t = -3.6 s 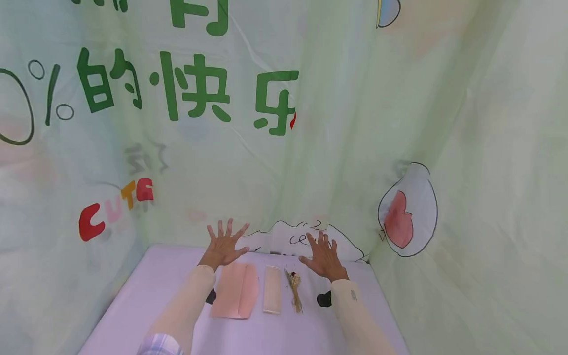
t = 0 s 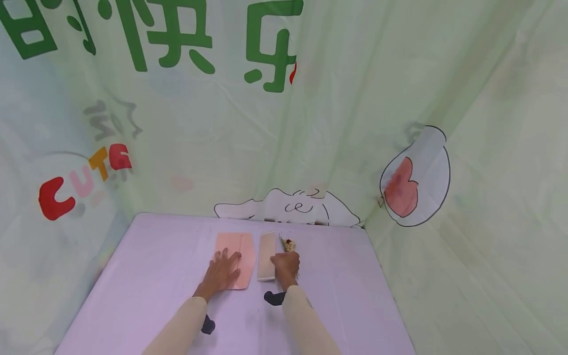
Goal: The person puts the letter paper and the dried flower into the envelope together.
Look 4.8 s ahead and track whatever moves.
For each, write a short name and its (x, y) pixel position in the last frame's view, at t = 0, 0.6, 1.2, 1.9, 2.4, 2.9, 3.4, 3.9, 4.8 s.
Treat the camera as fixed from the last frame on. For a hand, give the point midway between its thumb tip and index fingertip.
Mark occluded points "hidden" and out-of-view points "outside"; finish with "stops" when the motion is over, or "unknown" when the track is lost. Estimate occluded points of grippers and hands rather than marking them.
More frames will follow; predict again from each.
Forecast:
folded cream letter paper: (267, 256) (257, 251) (251, 258) (245, 259) (244, 259) hidden hidden hidden hidden
right hand: (289, 257) (279, 252) (273, 261) (264, 261) (260, 261) (256, 260) (255, 259) (255, 259) (301, 241)

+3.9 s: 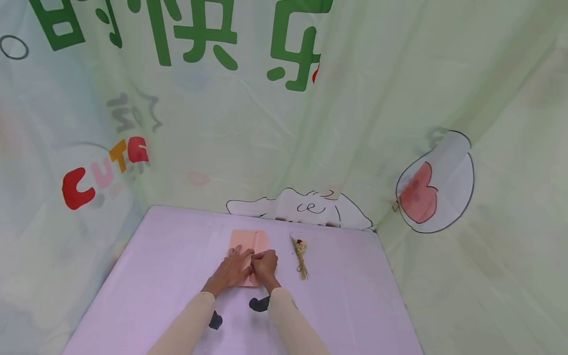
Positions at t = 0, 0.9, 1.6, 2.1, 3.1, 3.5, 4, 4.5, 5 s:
small dried flower bunch: (300, 255) (300, 255) (301, 256) (301, 255) (267, 248) (262, 253) (256, 253) stops
right hand: (266, 258) (313, 242) (317, 258) (315, 260) (282, 251) (275, 256) (268, 255) (265, 257) (264, 259)

